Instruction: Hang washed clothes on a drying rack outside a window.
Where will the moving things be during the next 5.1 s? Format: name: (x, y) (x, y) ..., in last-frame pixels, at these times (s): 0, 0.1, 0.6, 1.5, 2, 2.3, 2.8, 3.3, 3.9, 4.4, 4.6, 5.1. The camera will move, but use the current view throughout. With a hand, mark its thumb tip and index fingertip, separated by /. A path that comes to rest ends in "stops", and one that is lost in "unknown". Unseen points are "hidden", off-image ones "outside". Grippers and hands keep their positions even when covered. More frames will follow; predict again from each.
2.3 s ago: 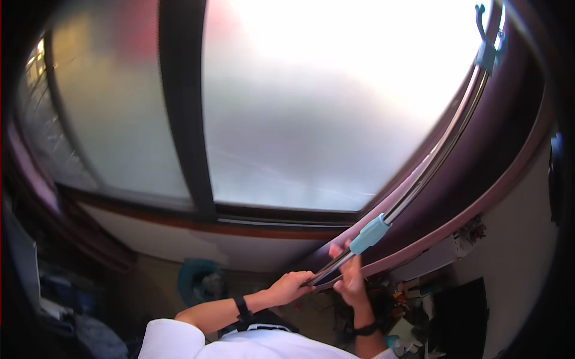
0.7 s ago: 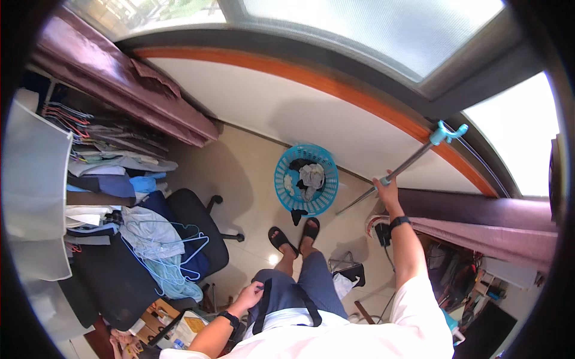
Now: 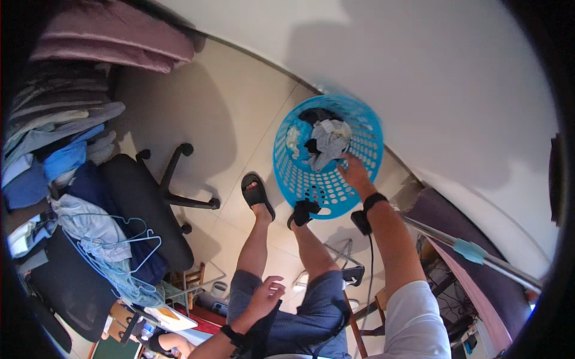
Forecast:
dark gray sports bra: (316, 115) (316, 115) (320, 118) hidden hidden hidden hidden outside outside outside outside outside
light blue wire hanger: (117, 254) (117, 254) (117, 254) (117, 254) (117, 254) (117, 254) (117, 254) (117, 254) (117, 254) (117, 254) (117, 249) (86, 270)
left hand: (282, 288)/(282, 279) (286, 283)/(283, 271) (297, 242)/(287, 222) outside unknown
right hand: (339, 164)/(343, 154) (331, 147)/(333, 136) (320, 122)/(323, 120) unknown

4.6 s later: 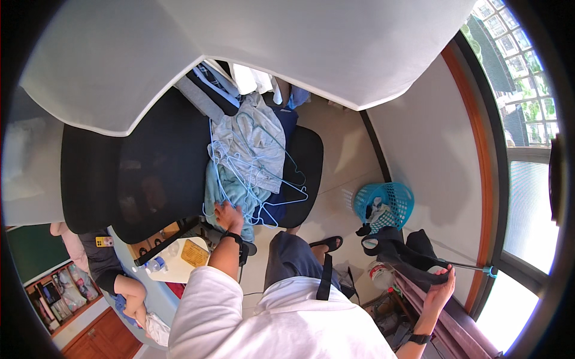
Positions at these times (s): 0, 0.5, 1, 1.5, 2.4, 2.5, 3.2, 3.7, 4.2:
dark gray sports bra: (406, 254) (404, 233) (424, 266) (450, 302) (456, 358) (440, 335) (467, 339) outside outside
light blue wire hanger: (241, 178) (219, 171) (355, 258) (410, 311) (500, 297) (497, 304) (478, 326) (491, 331) (480, 337)
left hand: (235, 206)/(227, 203) (210, 196)/(216, 199) (285, 261)/(291, 271) (359, 279)/(356, 294) (413, 276)/(407, 261) (418, 279)/(412, 271) (496, 310)/(507, 298) unknown
right hand: (454, 268)/(450, 264) (451, 261)/(448, 256) (468, 281)/(460, 261) (459, 318)/(457, 312) (491, 348)/(485, 350) unknown

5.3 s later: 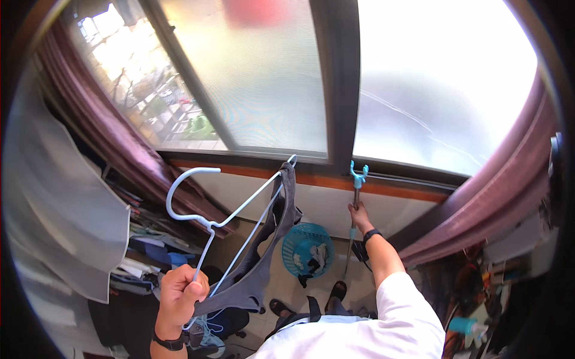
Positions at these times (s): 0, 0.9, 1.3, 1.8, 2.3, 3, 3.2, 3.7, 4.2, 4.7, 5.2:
metal clothes pole with teal fork: (353, 231) (362, 267) (444, 242) (483, 237) (499, 239) (497, 229) (494, 206) (491, 106) (450, 117) (457, 11) outside
dark gray sports bra: (256, 265) (349, 330) (507, 314) hidden (543, 228) (550, 208) hidden (540, 148) (511, 43) hidden hidden
light blue wire hanger: (235, 238) (373, 236) (471, 234) (518, 216) (532, 219) (535, 210) (531, 190) (507, 71) hidden hidden hidden
frosted sliding window pane: (440, 90) (440, 90) (449, 73) (440, 60) (443, 65) (446, 45) (447, 37) (480, 25) (480, 25) (480, 25) hidden
left hand: (198, 281)/(196, 289) (336, 281)/(332, 270) (441, 153)/(459, 125) (417, 126)/(442, 106) (393, 124)/(413, 98) unknown
right hand: (348, 203)/(353, 201) (365, 258)/(368, 260) (465, 256)/(446, 257) (514, 241)/(494, 240) (523, 237)/(504, 235) (519, 225)/(500, 222) (520, 204)/(501, 199) (522, 102)/(515, 99) (420, 223)/(418, 227) (456, 202)/(451, 210) (484, 112)/(474, 121)

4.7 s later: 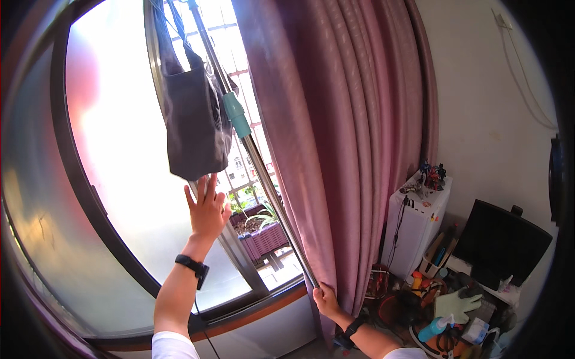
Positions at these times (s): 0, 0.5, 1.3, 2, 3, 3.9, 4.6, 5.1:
metal clothes pole with teal fork: (238, 118) (217, 100) (174, 50) (170, 46) (213, 61) outside outside (253, 358)
dark gray sports bra: (196, 121) (176, 65) (147, 23) (144, 26) (158, 34) hidden hidden hidden
light blue wire hanger: (175, 22) (175, 9) hidden hidden hidden hidden hidden hidden
frosted sliding window pane: (139, 162) (122, 158) (103, 160) (96, 174) (96, 174) (96, 174) (96, 174) hidden
left hand: (225, 204)/(220, 199) (200, 217)/(200, 204) (195, 243)/(191, 238) (198, 244)/(195, 237) (200, 244)/(194, 240) outside unknown
right hand: (312, 287)/(317, 293) (270, 212)/(271, 224) (204, 95)/(203, 115) (204, 94)/(203, 112) (262, 250)/(273, 256) (268, 352)/(271, 353) (267, 345)/(273, 341) outside

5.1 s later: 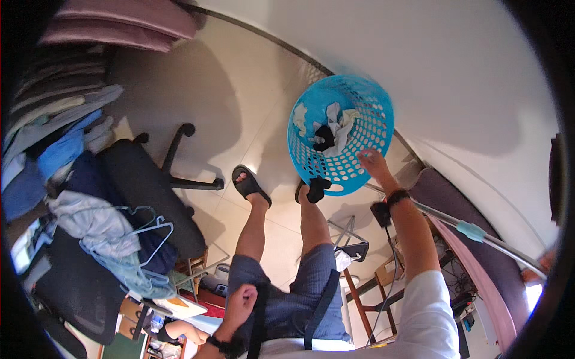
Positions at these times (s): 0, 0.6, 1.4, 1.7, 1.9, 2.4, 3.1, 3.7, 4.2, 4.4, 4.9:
light blue wire hanger: (126, 244) (126, 244) (126, 244) (126, 244) (126, 244) (126, 244) (126, 244) (118, 271) (101, 323) (99, 356) outside
light gray underwear: (341, 133) (341, 133) (339, 134) (365, 170) (368, 180) (356, 228) (272, 275) (208, 283) (209, 347) outside hidden
cream sock: (349, 117) (349, 117) (343, 124) (375, 162) (368, 145) (334, 119) (334, 119) hidden hidden hidden hidden
white sock: (320, 128) (305, 130) (308, 108) (308, 108) (308, 108) (308, 108) hidden hidden hidden hidden hidden
left hand: (255, 292)/(254, 289) (241, 287)/(240, 284) (241, 276)/(240, 272) (273, 247)/(274, 243) (308, 229)/(311, 225) (368, 215)/(368, 207) (244, 302)/(252, 301) (133, 278)/(143, 274) (128, 347)/(131, 343) outside outside
right hand: (356, 155)/(361, 149) (298, 140)/(300, 124) (340, 130)/(342, 130) (399, 171)/(382, 161) (385, 180)/(369, 173) (386, 245)/(354, 242) (309, 276)/(270, 269) (207, 313)/(215, 267) outside/(234, 342) unknown

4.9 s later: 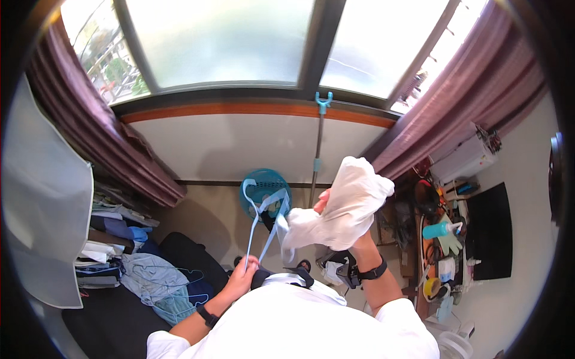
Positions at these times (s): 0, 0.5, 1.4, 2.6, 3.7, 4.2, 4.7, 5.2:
metal clothes pole with teal fork: (317, 164) (317, 164) (317, 164) (317, 164) (318, 165) (353, 168) (425, 115) (431, 127)
light blue wire hanger: (265, 224) (407, 204) (406, 144) (416, 130) (291, 94) (362, 101) (417, 49) (420, 51)
light gray underwear: (346, 208) (416, 171) (364, 190) (398, 204) (272, 109) (347, 122) (422, 90) (441, 97)
left hand: (255, 263)/(258, 262) (353, 218)/(359, 212) (370, 169)/(367, 166) (388, 166)/(384, 165) (246, 110)/(252, 101) (324, 105)/(331, 108) (357, 96)/(358, 93) (443, 67)/(431, 61)
right hand: (334, 214)/(324, 192) (400, 153)/(425, 133) (384, 176)/(388, 173) (410, 205)/(396, 194) (312, 144)/(316, 155) (356, 124)/(358, 140) (460, 71)/(436, 82) (447, 75)/(438, 76)

